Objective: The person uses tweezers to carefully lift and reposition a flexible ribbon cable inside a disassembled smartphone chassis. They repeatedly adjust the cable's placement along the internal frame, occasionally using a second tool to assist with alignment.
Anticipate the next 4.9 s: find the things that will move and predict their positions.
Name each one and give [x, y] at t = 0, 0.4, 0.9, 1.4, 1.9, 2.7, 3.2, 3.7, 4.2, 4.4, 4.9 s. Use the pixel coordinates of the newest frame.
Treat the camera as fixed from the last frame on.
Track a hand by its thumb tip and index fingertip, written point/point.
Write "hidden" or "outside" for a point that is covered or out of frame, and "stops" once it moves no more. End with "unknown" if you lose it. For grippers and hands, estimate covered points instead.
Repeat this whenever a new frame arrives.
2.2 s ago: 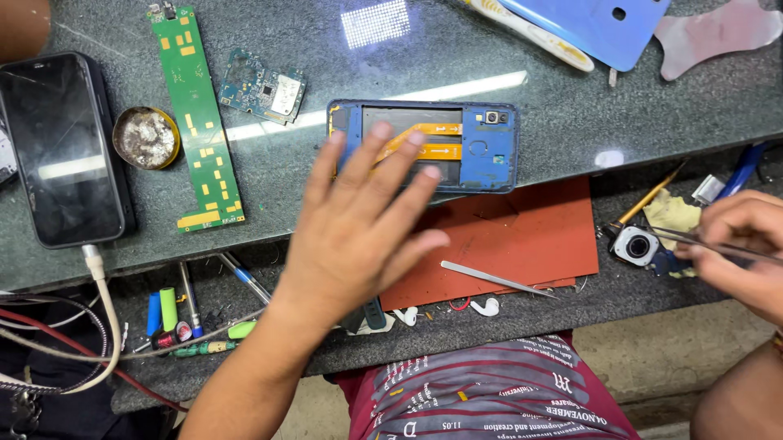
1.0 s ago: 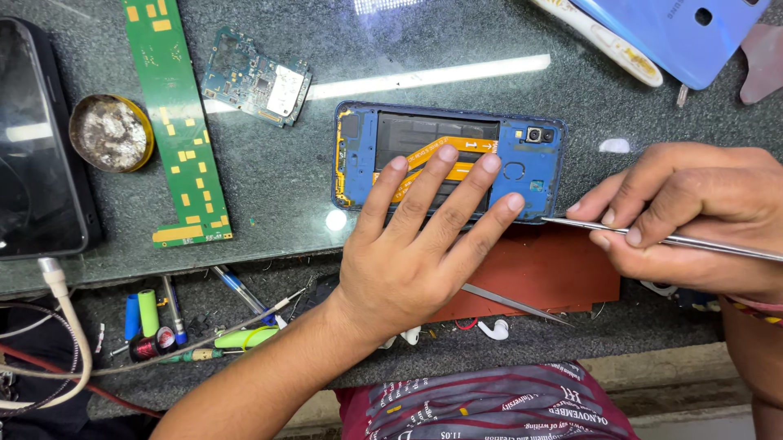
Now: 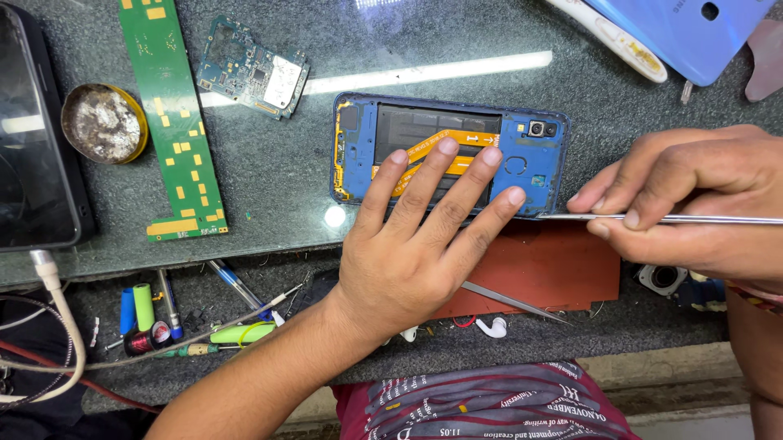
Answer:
metal tweezers: [667, 219] [674, 221] [662, 232] [675, 252] [672, 254] [670, 254] [666, 253] [675, 249] [670, 243] stops
right hand: [599, 221]/[643, 226] [608, 221]/[655, 228] [591, 228]/[633, 233] [599, 241]/[640, 248] [594, 238]/[636, 244] [588, 235]/[636, 243] [580, 235]/[624, 242] [587, 234]/[634, 244] [584, 230]/[634, 240] [586, 235]/[634, 243] [583, 233]/[630, 245]

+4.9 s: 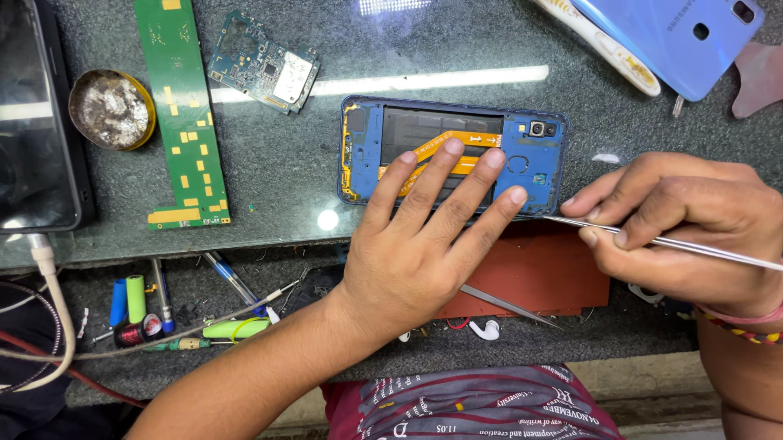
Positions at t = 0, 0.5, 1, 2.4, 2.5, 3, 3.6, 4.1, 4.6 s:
metal tweezers: [666, 242] [654, 257] [656, 248] [667, 243] [666, 242] [658, 250] [581, 226] [716, 205] [680, 247]
right hand: [579, 232]/[623, 244] [572, 233]/[610, 242] [576, 234]/[613, 236] [580, 231]/[619, 235] [580, 227]/[620, 234] [586, 213]/[596, 196] [547, 197]/[559, 191] [776, 188]/[683, 198] [598, 209]/[627, 209]

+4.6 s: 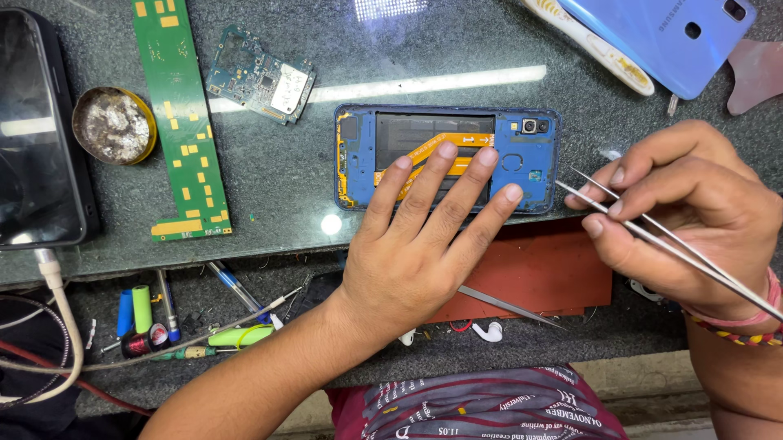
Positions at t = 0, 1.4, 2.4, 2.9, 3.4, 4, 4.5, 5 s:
metal tweezers: [673, 247] [654, 231] [650, 225] [638, 241] [652, 235] [653, 238] [620, 248] [631, 244]
left hand: [480, 231]/[509, 183] [468, 228]/[491, 175] [470, 223]/[496, 172] [471, 223]/[497, 173] [470, 224]/[496, 174] [470, 224]/[495, 171] [472, 225]/[497, 172] [477, 221]/[493, 163]
right hand: [591, 211]/[620, 210] [572, 226]/[606, 233] [565, 220]/[592, 224] [561, 232]/[587, 234] [567, 227]/[603, 233] [553, 231]/[578, 229] [537, 236]/[564, 232] [539, 240]/[567, 232]

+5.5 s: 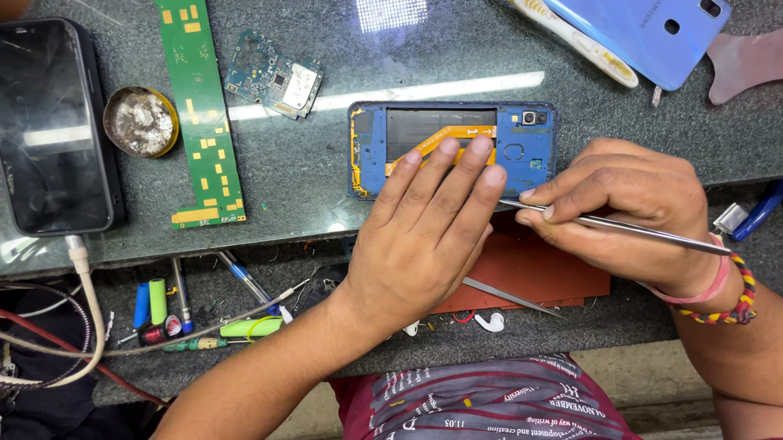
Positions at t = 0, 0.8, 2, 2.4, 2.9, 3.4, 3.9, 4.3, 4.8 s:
metal tweezers: [614, 226] [598, 229] [545, 254] [558, 256] [546, 258] [544, 251] [565, 246] [528, 239] [543, 241]
left hand: [480, 222]/[495, 164] [429, 212]/[398, 142] [420, 206]/[400, 141] [417, 206]/[400, 142] [417, 207]/[403, 142] [419, 207]/[402, 143] [419, 208]/[403, 144] [409, 206]/[404, 140] [388, 213]/[382, 119]
right hand: [534, 229]/[558, 219] [508, 227]/[526, 220] [466, 232]/[488, 232] [483, 231]/[497, 233] [502, 237]/[504, 234] [482, 235]/[493, 229] [480, 235]/[488, 228] [464, 236]/[472, 227] [461, 225]/[469, 223]

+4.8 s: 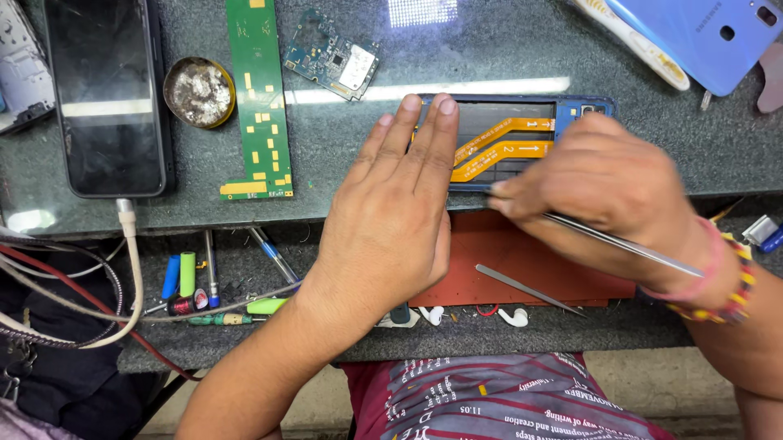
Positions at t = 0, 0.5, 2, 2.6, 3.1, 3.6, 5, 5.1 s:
metal tweezers: [592, 232] [591, 231] [678, 268] [651, 257] [707, 216] [698, 190] [655, 175] [674, 175]
opened blue smartphone chassis with orange ribbon cables: [511, 143] [510, 143] [519, 145] [526, 144] [526, 148] [506, 165] [495, 175] [497, 177]
left hand: [433, 198]/[440, 102] [436, 199]/[441, 106] [464, 229]/[447, 218] [415, 183]/[432, 150] [420, 200]/[437, 176] [509, 232]/[504, 159] [490, 212]/[506, 166] [490, 212]/[509, 165]
right hand: [506, 214]/[517, 211] [502, 221]/[510, 214] [614, 259]/[642, 248] [587, 237]/[624, 236] [642, 189]/[697, 185] [645, 188]/[684, 170] [587, 170]/[610, 165] [590, 170]/[609, 163]

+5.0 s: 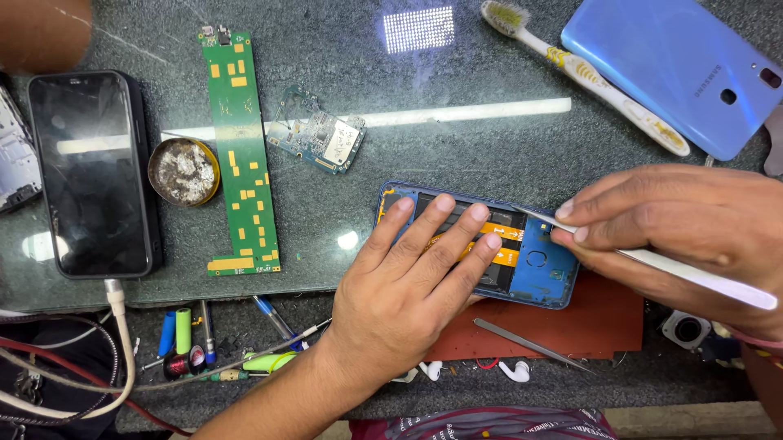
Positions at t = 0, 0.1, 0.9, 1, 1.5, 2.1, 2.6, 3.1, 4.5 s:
metal tweezers: [642, 255] [662, 259] [637, 255] [654, 256] [632, 249] [595, 239] [576, 231] [680, 253] [718, 265]
left hand: [473, 282]/[488, 237] [473, 281]/[490, 236] [473, 282]/[489, 239] [475, 282]/[490, 238] [475, 283]/[492, 241] [472, 290]/[490, 243] [468, 286]/[491, 240] [475, 293]/[496, 241] [101, 143]/outside
right hand: [573, 242]/[595, 241] [575, 243]/[594, 240] [569, 247]/[579, 235] [565, 245]/[577, 234] [560, 248]/[571, 234] [528, 238]/[533, 224] [519, 237]/[527, 221] [603, 242]/[620, 233] [651, 240]/[665, 227]

